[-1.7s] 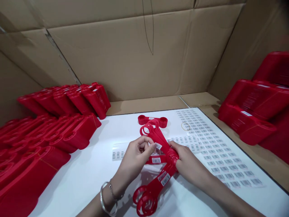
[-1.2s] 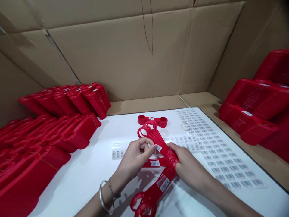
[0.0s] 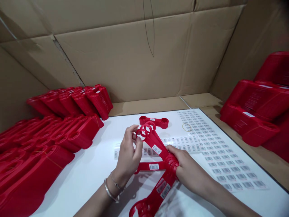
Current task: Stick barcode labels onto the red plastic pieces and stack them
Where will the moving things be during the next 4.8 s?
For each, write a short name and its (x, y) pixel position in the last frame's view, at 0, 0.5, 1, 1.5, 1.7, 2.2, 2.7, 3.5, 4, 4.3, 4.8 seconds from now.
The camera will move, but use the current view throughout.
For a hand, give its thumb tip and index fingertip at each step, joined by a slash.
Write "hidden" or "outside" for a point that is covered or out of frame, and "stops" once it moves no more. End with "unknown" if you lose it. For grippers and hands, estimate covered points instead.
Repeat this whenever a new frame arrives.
bunch of red plastic pieces: (163, 167) (162, 159) (162, 159) (162, 158) (162, 160) (162, 162) (162, 165) (162, 167) (162, 160) (163, 154) (164, 155)
left hand: (139, 137)/(140, 129) (153, 141)/(155, 140) (156, 145)/(160, 140) (159, 142)/(158, 147) (160, 140)/(159, 146) (160, 141)/(159, 146) (162, 144)/(155, 144) (164, 146)/(151, 123) (144, 137)/(146, 135) (155, 139)/(159, 137) (158, 141)/(161, 140)
right hand: (173, 167)/(160, 160) (179, 159)/(167, 153) (176, 158)/(166, 153) (177, 159)/(165, 150) (176, 160)/(165, 153) (177, 161)/(165, 153) (177, 165)/(166, 158) (177, 164)/(162, 157) (177, 161)/(163, 151) (178, 156)/(168, 149) (177, 155)/(166, 148)

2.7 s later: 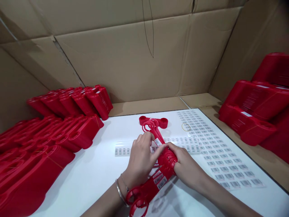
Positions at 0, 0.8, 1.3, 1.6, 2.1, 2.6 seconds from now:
bunch of red plastic pieces: (162, 164) (161, 166) (161, 159) (163, 153) (164, 154) (162, 160)
left hand: (162, 143)/(154, 144) (163, 146)/(150, 123) (144, 137)/(146, 135) (154, 138)/(159, 136) (158, 141)/(161, 140) (157, 138)/(155, 142)
right hand: (176, 164)/(165, 158) (176, 163)/(162, 156) (176, 160)/(162, 150) (177, 155)/(167, 149) (177, 154)/(166, 147) (178, 158)/(168, 154)

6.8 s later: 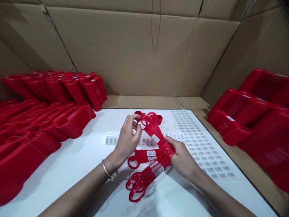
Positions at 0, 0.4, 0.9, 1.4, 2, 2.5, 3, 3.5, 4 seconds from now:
bunch of red plastic pieces: (155, 157) (158, 148) (158, 147) (158, 146) (157, 149) (157, 149) (158, 152) (158, 153) (159, 149)
left hand: (139, 125)/(142, 120) (152, 132)/(153, 133) (152, 134)/(154, 133) (154, 132)/(152, 136) (160, 129)/(159, 133) (160, 129)/(159, 133) (164, 130)/(155, 119) (160, 125)/(153, 110) (148, 119)/(154, 118)
right hand: (167, 153)/(156, 143) (170, 147)/(162, 143) (168, 146)/(161, 143) (169, 147)/(160, 140) (170, 148)/(165, 146) (171, 150)/(164, 146) (170, 149)/(159, 141) (170, 150)/(165, 148) (170, 147)/(163, 142)

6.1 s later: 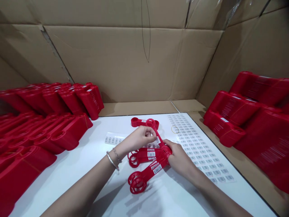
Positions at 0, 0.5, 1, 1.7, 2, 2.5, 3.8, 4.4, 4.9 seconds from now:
bunch of red plastic pieces: (155, 156) (154, 159) (154, 159) (156, 162) (156, 162) (161, 157) (162, 151) stops
strip of barcode labels: (148, 145) (148, 145) (148, 145) (148, 145) (148, 145) (148, 145) (148, 145) (119, 142) (117, 142)
left hand: (156, 139)/(154, 141) (157, 137)/(155, 140) (157, 136)/(156, 139) (157, 132)/(150, 122) (161, 137)/(151, 122) (147, 125)/(149, 119) (150, 138)/(152, 138) (154, 139)/(158, 139) (155, 138)/(155, 142)
right hand: (168, 156)/(160, 152) (168, 157)/(160, 154) (167, 156)/(158, 152) (166, 157)/(160, 155) (166, 156)/(157, 151) (171, 153)/(159, 143) (172, 151)/(163, 143) stops

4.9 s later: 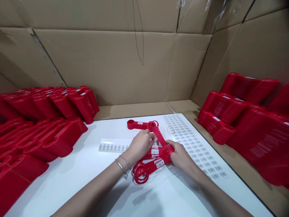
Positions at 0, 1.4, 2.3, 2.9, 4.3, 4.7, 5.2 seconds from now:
bunch of red plastic pieces: (158, 153) (156, 158) (158, 154) (158, 153) (157, 159) (157, 159) (155, 163)
strip of barcode labels: (114, 147) (114, 147) (114, 147) (118, 142) (139, 146) stops
white barcode label: hidden (157, 136) (155, 144) hidden hidden hidden hidden
left hand: (151, 140)/(152, 144) (161, 139)/(154, 132) (152, 135)/(151, 137) (155, 142)/(159, 141) (156, 136)/(155, 139) (162, 141)/(155, 133) (147, 120)/(139, 109)
right hand: (169, 154)/(158, 145) (167, 156)/(155, 143) (171, 154)/(159, 146) (170, 153)/(159, 145) (167, 153)/(155, 147) (167, 154)/(154, 143) (162, 158)/(150, 147)

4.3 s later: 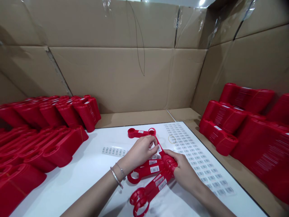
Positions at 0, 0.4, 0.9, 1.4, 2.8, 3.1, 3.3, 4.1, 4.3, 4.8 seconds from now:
bunch of red plastic pieces: (158, 171) (158, 170) (156, 175) (156, 175) (146, 152) (137, 125) (139, 125) (141, 129) stops
left hand: (158, 146)/(156, 149) (164, 151)/(156, 143) (149, 129)/(140, 118) (141, 162)/(145, 163) (142, 158)/(138, 155) (136, 121)/(134, 124) (131, 116)/(133, 119) (133, 124)/(132, 127) (132, 124)/(132, 126) (134, 123)/(133, 123)
right hand: (168, 165)/(156, 157) (169, 166)/(155, 154) (164, 170)/(151, 158) (166, 165)/(164, 161) (149, 168)/(146, 146) (144, 133)/(146, 130) (143, 132)/(145, 129) (164, 131)/(165, 133) (176, 143)/(175, 146) (174, 144)/(174, 144)

